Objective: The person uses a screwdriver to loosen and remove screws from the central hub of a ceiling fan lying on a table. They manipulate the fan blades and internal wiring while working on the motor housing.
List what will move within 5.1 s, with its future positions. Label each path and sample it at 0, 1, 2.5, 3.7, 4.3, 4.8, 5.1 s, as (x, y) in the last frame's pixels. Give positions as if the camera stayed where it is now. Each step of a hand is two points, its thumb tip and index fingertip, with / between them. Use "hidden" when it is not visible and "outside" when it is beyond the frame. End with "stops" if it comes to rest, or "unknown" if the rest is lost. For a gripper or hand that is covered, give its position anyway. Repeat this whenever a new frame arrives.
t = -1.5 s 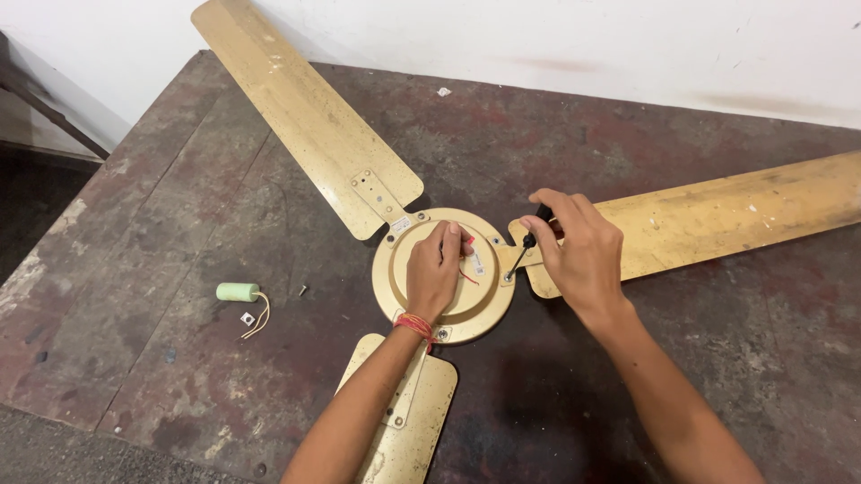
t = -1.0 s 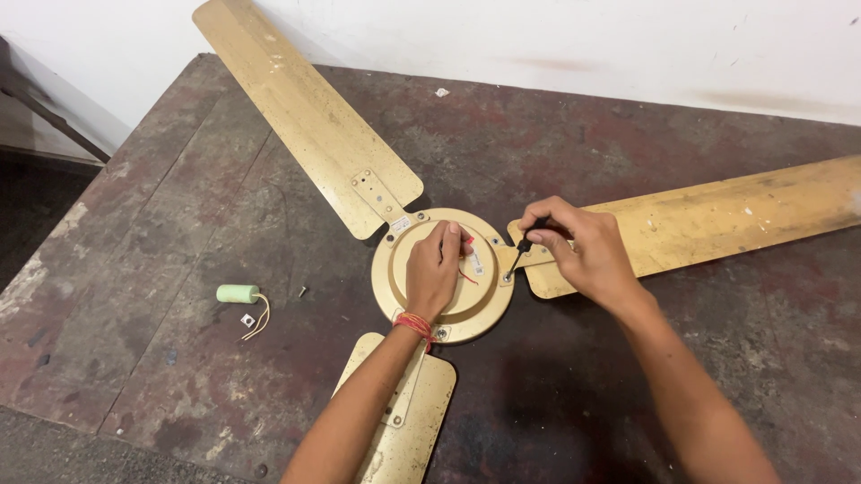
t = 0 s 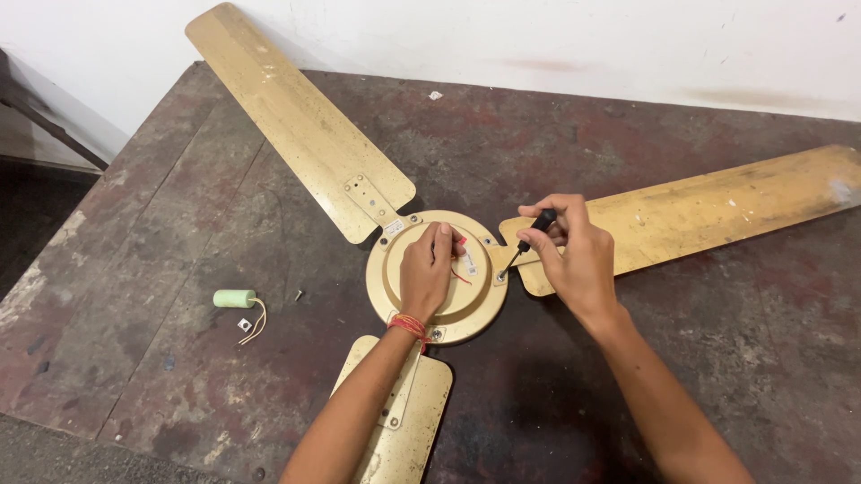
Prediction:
black-handled screwdriver: (525, 245) (518, 262) (512, 247) (506, 252) (519, 246) (523, 243) (524, 251)
right hand: (522, 227)/(544, 205) (525, 266)/(504, 255) (516, 241)/(502, 224) (512, 243)/(507, 233) (516, 233)/(525, 206) (534, 228)/(529, 208) (543, 241)/(537, 239)

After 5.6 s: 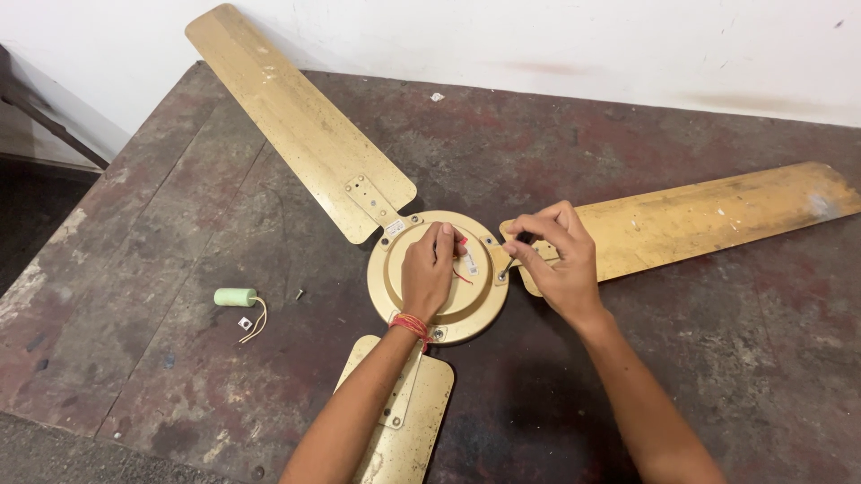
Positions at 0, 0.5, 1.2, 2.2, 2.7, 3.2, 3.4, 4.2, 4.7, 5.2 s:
right hand: (505, 244)/(511, 225) (509, 245)/(497, 235) (514, 238)/(509, 216) (565, 201)/(545, 223) (538, 203)/(532, 218) (500, 216)/(505, 236) (512, 207)/(515, 216) (509, 211)/(523, 246) (498, 236)/(500, 242) (527, 197)/(514, 221)

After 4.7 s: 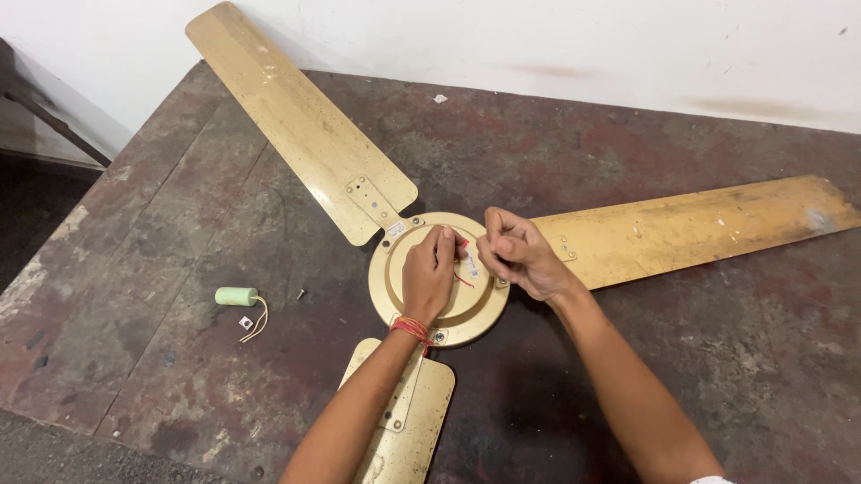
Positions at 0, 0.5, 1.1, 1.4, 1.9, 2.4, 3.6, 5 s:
black-handled screwdriver: (507, 258) (516, 246) (520, 247) (520, 247) (520, 250) (538, 254) (509, 246) (530, 253)
right hand: (501, 239)/(502, 245) (530, 201)/(517, 224) (558, 208)/(522, 232) (542, 211)/(527, 223) (541, 217)/(517, 249) (572, 212)/(556, 238) (521, 204)/(504, 234) (568, 195)/(544, 237)

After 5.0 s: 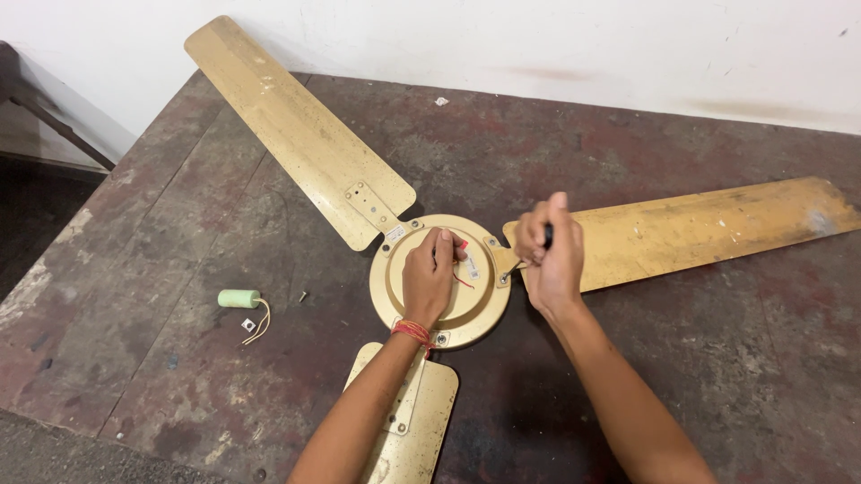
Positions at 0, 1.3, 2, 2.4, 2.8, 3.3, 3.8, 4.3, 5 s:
black-handled screwdriver: (530, 255) (511, 254) (511, 249) (518, 241) (517, 241) (518, 242) (516, 244) (527, 247) (520, 241)
right hand: (567, 198)/(543, 240) (521, 238)/(507, 234) (518, 232)/(510, 225) (533, 227)/(532, 210) (518, 224)/(527, 208) (507, 240)/(525, 210) (518, 228)/(517, 204) (525, 231)/(540, 208) (526, 227)/(527, 200)

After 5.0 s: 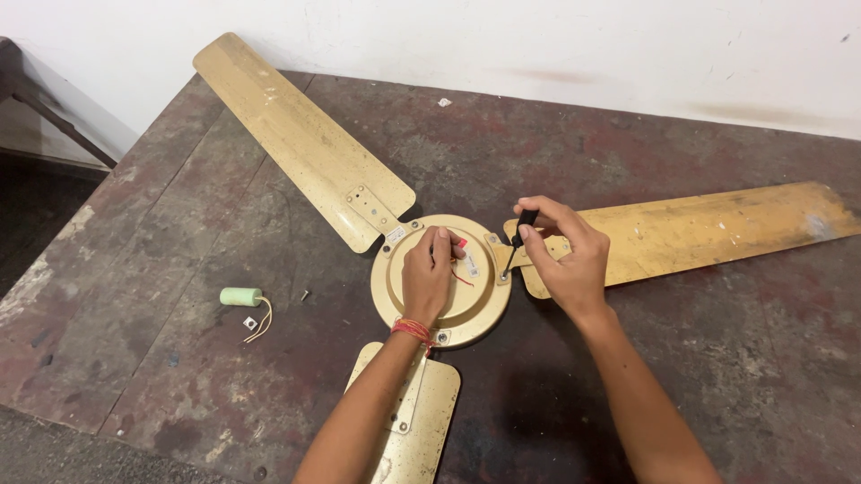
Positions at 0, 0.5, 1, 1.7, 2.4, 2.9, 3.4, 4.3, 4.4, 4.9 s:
right hand: (524, 226)/(525, 199) (522, 226)/(534, 217) (534, 225)/(554, 211) (520, 228)/(518, 204) (522, 228)/(527, 204) (526, 230)/(527, 208) (525, 230)/(532, 205) (519, 228)/(519, 198) stops

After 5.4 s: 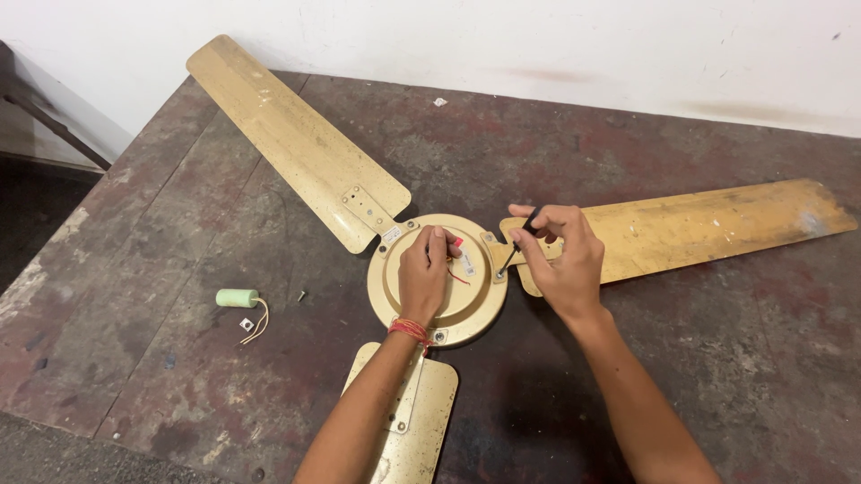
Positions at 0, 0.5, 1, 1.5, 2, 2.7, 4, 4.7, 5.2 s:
right hand: (518, 227)/(541, 219) (527, 228)/(547, 200) (508, 235)/(522, 206) (533, 220)/(529, 197) (525, 227)/(535, 206) (513, 232)/(507, 206) (519, 225)/(516, 199) (520, 225)/(517, 195) (514, 230)/(519, 213)

